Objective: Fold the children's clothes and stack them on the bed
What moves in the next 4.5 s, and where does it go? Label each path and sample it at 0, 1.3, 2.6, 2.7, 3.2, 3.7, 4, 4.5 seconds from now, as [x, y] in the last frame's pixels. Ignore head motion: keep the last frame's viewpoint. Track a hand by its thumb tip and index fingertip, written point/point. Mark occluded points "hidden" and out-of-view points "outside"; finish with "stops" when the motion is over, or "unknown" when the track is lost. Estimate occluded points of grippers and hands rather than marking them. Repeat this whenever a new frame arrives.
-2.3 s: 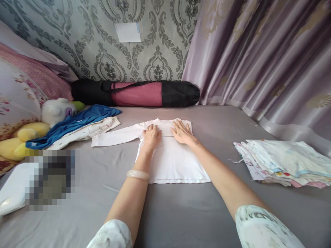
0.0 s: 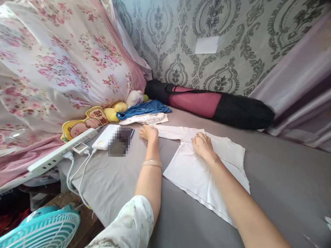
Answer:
white long-sleeved child's shirt: [203, 164] [207, 165] [211, 170] [210, 170] [210, 171] [212, 171] stops
left hand: [153, 128]/[148, 126] [166, 110]/[162, 112] [191, 125]/[192, 122] [186, 127]/[187, 122] [189, 140]/[192, 130] [197, 138]/[198, 131] [204, 142]/[204, 136] [203, 142]/[202, 137]
right hand: [193, 139]/[193, 140] [181, 134]/[188, 127] [216, 142]/[216, 139] [218, 143]/[218, 139] [227, 146]/[226, 143] [228, 148]/[229, 142] [206, 146]/[204, 137] [206, 146]/[205, 139]

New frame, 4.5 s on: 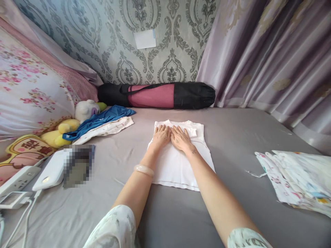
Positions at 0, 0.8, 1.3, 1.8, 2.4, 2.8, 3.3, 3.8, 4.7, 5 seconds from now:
left hand: [170, 131]/[169, 127] [167, 129]/[162, 125] [167, 130]/[162, 126] [172, 132]/[170, 125] [173, 131]/[169, 125] [172, 131]/[166, 126] [173, 129]/[169, 123] [171, 136]/[170, 128] [152, 162]/[154, 149] [148, 178]/[150, 171]
right hand: [173, 134]/[171, 127] [176, 132]/[179, 125] [183, 131]/[189, 126] [177, 133]/[176, 126] [180, 131]/[181, 124] [183, 131]/[187, 125] [186, 129]/[187, 123] [183, 138]/[183, 130] [200, 168]/[197, 154] [211, 187]/[202, 172]

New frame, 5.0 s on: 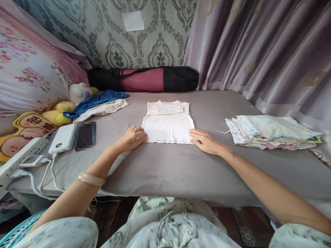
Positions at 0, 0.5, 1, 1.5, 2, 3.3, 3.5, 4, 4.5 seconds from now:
white long-sleeved child's shirt: [168, 123] [168, 124] [169, 123] [170, 128] [169, 123] [170, 116] stops
left hand: [146, 138]/[147, 136] [143, 140]/[144, 142] [142, 136]/[146, 135] [139, 145]/[144, 144] [142, 125]/[143, 125] [148, 107]/[148, 107] [149, 108]/[148, 108] [148, 111]/[148, 110] [155, 122]/[153, 116]
right hand: [192, 140]/[187, 134] [198, 142]/[193, 143] [198, 137]/[194, 139] [205, 145]/[200, 145] [201, 127]/[198, 128] [191, 107]/[189, 109] [190, 108]/[190, 108] [193, 112]/[194, 121] [194, 120]/[195, 125]

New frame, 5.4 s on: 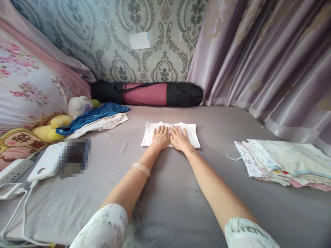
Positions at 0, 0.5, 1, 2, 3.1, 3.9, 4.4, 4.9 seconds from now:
left hand: [169, 134]/[167, 128] [170, 130]/[169, 124] [171, 132]/[169, 126] [164, 129]/[160, 124] [155, 129]/[150, 125] [171, 134]/[164, 128] [169, 131]/[167, 126] [168, 130]/[166, 125]

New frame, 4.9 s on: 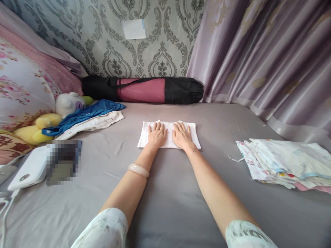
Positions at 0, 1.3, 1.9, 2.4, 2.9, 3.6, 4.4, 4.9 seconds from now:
left hand: [166, 129]/[164, 124] [159, 130]/[155, 125] [148, 130]/[147, 125] [138, 129]/[140, 125] [137, 129]/[138, 128] [144, 137]/[147, 135] [139, 137]/[145, 134] [134, 135]/[140, 131]
right hand: [174, 130]/[174, 124] [181, 129]/[184, 124] [184, 131]/[186, 125] [178, 132]/[180, 126] [169, 131]/[170, 125] [157, 132]/[158, 125] [147, 130]/[150, 124] [143, 131]/[146, 124]

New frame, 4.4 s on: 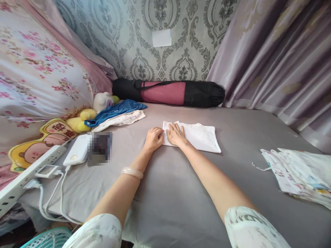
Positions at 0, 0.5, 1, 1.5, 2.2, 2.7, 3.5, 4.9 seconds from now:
left hand: [160, 135]/[165, 133] [156, 133]/[161, 130] [154, 131]/[159, 128] [161, 133]/[165, 131] [167, 137]/[169, 133] [169, 138]/[169, 133] [171, 137]/[173, 133] unknown
right hand: [168, 130]/[169, 124] [164, 130]/[166, 124] [159, 133]/[160, 128] [166, 130]/[166, 125] [179, 130]/[182, 125] [189, 133]/[191, 127] [204, 134]/[206, 128] [207, 130]/[206, 127]

